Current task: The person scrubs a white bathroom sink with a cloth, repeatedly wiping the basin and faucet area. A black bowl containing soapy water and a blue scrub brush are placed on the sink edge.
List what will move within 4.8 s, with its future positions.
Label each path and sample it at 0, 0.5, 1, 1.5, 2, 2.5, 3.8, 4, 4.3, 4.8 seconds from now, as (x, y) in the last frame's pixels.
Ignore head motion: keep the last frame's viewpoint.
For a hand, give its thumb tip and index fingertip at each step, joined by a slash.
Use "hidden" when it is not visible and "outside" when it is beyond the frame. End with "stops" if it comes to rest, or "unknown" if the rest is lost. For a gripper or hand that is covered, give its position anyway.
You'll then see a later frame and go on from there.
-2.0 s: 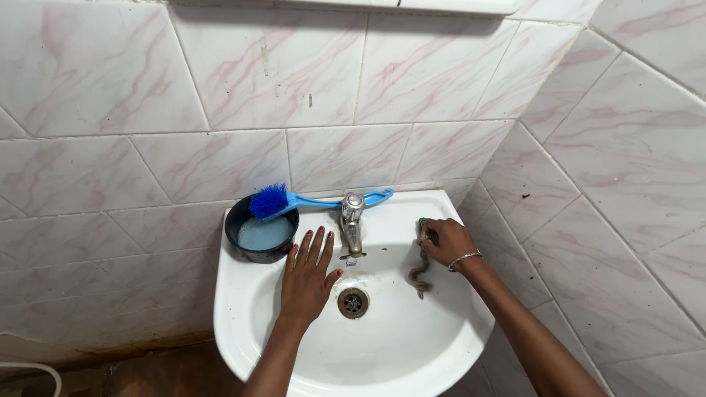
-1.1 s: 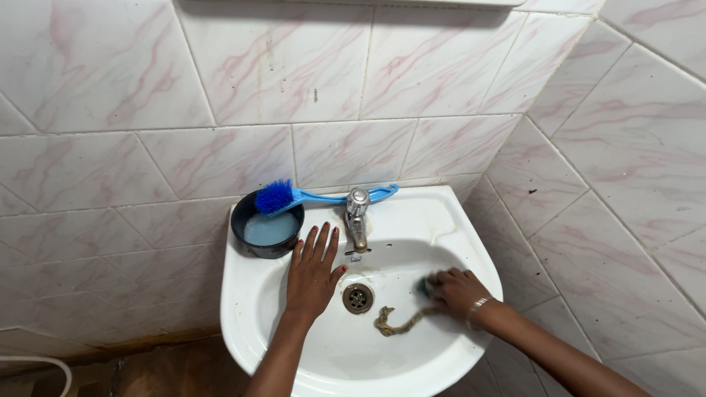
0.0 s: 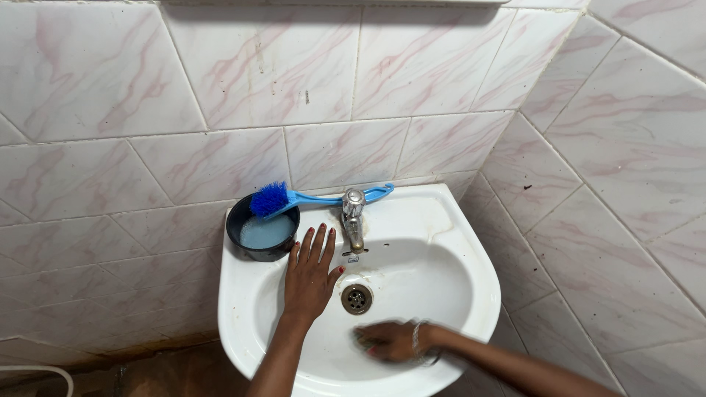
green and tan scrubbing cloth: (363, 337) (406, 283) (374, 292) (404, 341) (432, 290) (421, 341) (278, 295) (315, 297) (283, 348) (282, 275)
left hand: (344, 268)/(332, 230) (345, 268)/(334, 231) (344, 268)/(333, 230) (343, 267)/(333, 229) (341, 269)/(332, 230) (342, 268)/(333, 230) (277, 298)/(259, 266) (284, 296)/(258, 266) (272, 289)/(257, 262) (276, 288)/(257, 260)
right hand: (369, 353)/(354, 329) (425, 304)/(401, 279) (397, 303)/(373, 289) (402, 347)/(403, 349) (426, 304)/(434, 284) (433, 354)/(424, 345) (289, 338)/(279, 313) (309, 330)/(313, 301) (276, 334)/(258, 319) (264, 308)/(272, 272)

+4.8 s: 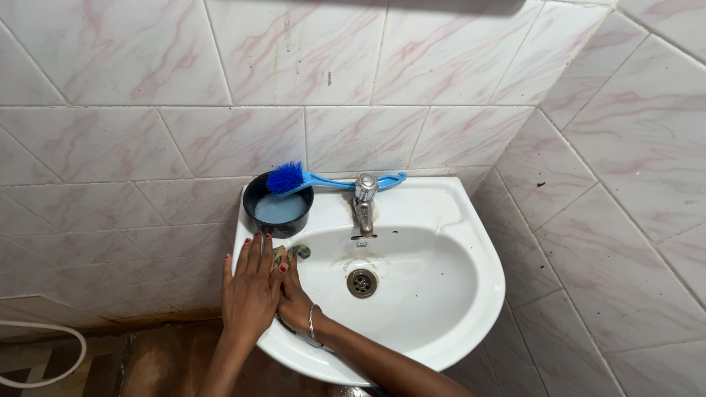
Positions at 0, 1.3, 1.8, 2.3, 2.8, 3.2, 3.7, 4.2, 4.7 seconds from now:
green and tan scrubbing cloth: (288, 256) hidden (336, 269) (388, 306) (366, 267) (372, 310) (366, 281) (389, 282) (397, 287)
left hand: (282, 267)/(265, 238) (283, 269)/(263, 240) (285, 269)/(263, 240) (283, 267)/(261, 240) (284, 267)/(263, 238) (286, 269)/(262, 238) (336, 292)/(318, 250) (344, 255)/(328, 219) (356, 252)/(336, 215)
right hand: (268, 286)/(278, 252) (291, 323)/(273, 298) (347, 308)/(335, 274) (400, 320)/(386, 311) (372, 292)/(364, 266) (398, 329)/(377, 322) (378, 309)/(361, 284) (409, 296)/(394, 283) (413, 300)/(403, 296)

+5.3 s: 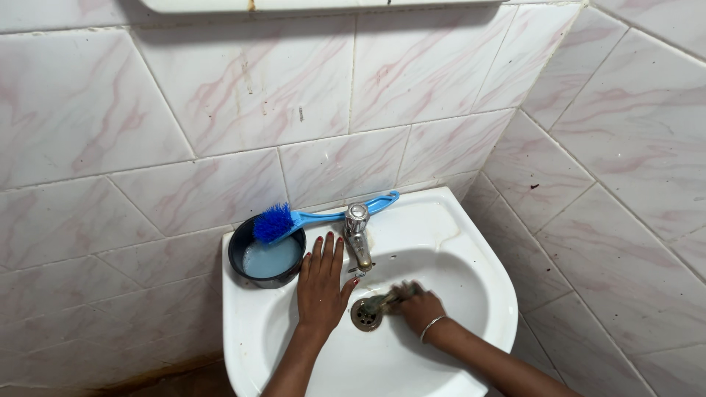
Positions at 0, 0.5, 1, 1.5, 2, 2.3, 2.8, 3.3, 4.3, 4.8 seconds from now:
green and tan scrubbing cloth: (382, 302) (371, 332) (369, 330) (383, 303) (413, 305) (378, 347) (377, 317) (425, 233) (408, 211) (431, 223)
right hand: (398, 313)/(391, 311) (389, 354)/(372, 349) (386, 354)/(373, 351) (405, 321)/(393, 297) (441, 318)/(416, 310) (396, 375)/(385, 366) (399, 343)/(388, 338) (438, 240)/(427, 224) (400, 225)/(407, 205) (440, 220)/(429, 209)

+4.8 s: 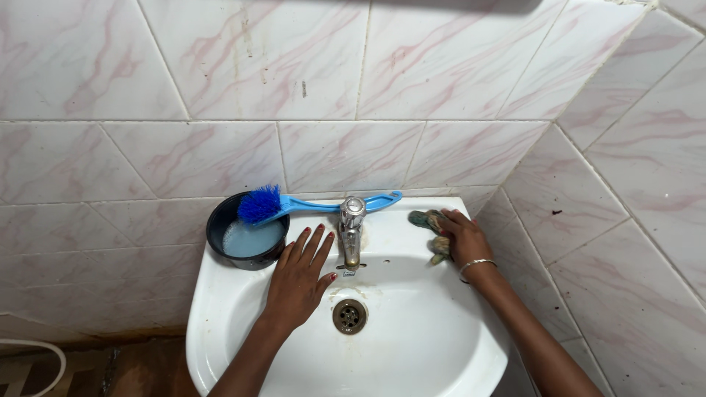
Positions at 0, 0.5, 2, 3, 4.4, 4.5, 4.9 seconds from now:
green and tan scrubbing cloth: (435, 232) (446, 244) (393, 218) (378, 223) (428, 223) (455, 213) (456, 237)
right hand: (444, 231)/(434, 217) (445, 252)/(452, 233) (385, 235)/(391, 216) (377, 243)/(379, 223) (387, 234)/(389, 218) (415, 232)/(423, 216) (448, 246)/(448, 222)

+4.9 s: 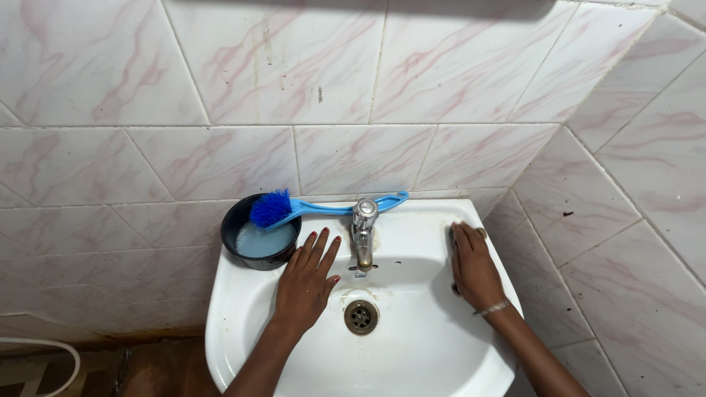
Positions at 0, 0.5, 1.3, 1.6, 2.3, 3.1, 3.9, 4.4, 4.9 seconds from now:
green and tan scrubbing cloth: (463, 240) (389, 229) (450, 255) (379, 233) (461, 269) (448, 278) (446, 273) (431, 233) (416, 226)
right hand: (456, 249)/(455, 226) (399, 241)/(390, 221) (451, 255)/(448, 233) (382, 239)/(376, 219) (442, 294)/(466, 254) (459, 278)/(447, 248) (462, 279)/(449, 250) (416, 243)/(440, 213) (409, 238)/(412, 224)

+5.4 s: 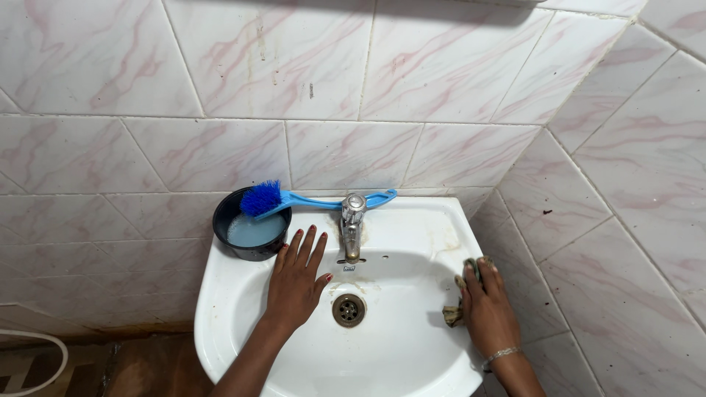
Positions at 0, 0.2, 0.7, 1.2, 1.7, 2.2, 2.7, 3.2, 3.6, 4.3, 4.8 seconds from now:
green and tan scrubbing cloth: (461, 293) (458, 233) (400, 210) (446, 248) (449, 264) (445, 266) (389, 230) (434, 240) (451, 273) (443, 262) (388, 246)
right hand: (463, 287)/(468, 266) (454, 240)/(463, 223) (399, 225)/(395, 208) (448, 240)/(447, 232) (443, 238)/(446, 224) (446, 287)/(449, 244) (394, 230)/(396, 214) (441, 243)/(439, 228) (464, 278)/(461, 256) (452, 264)/(446, 243) (400, 251)/(391, 231)

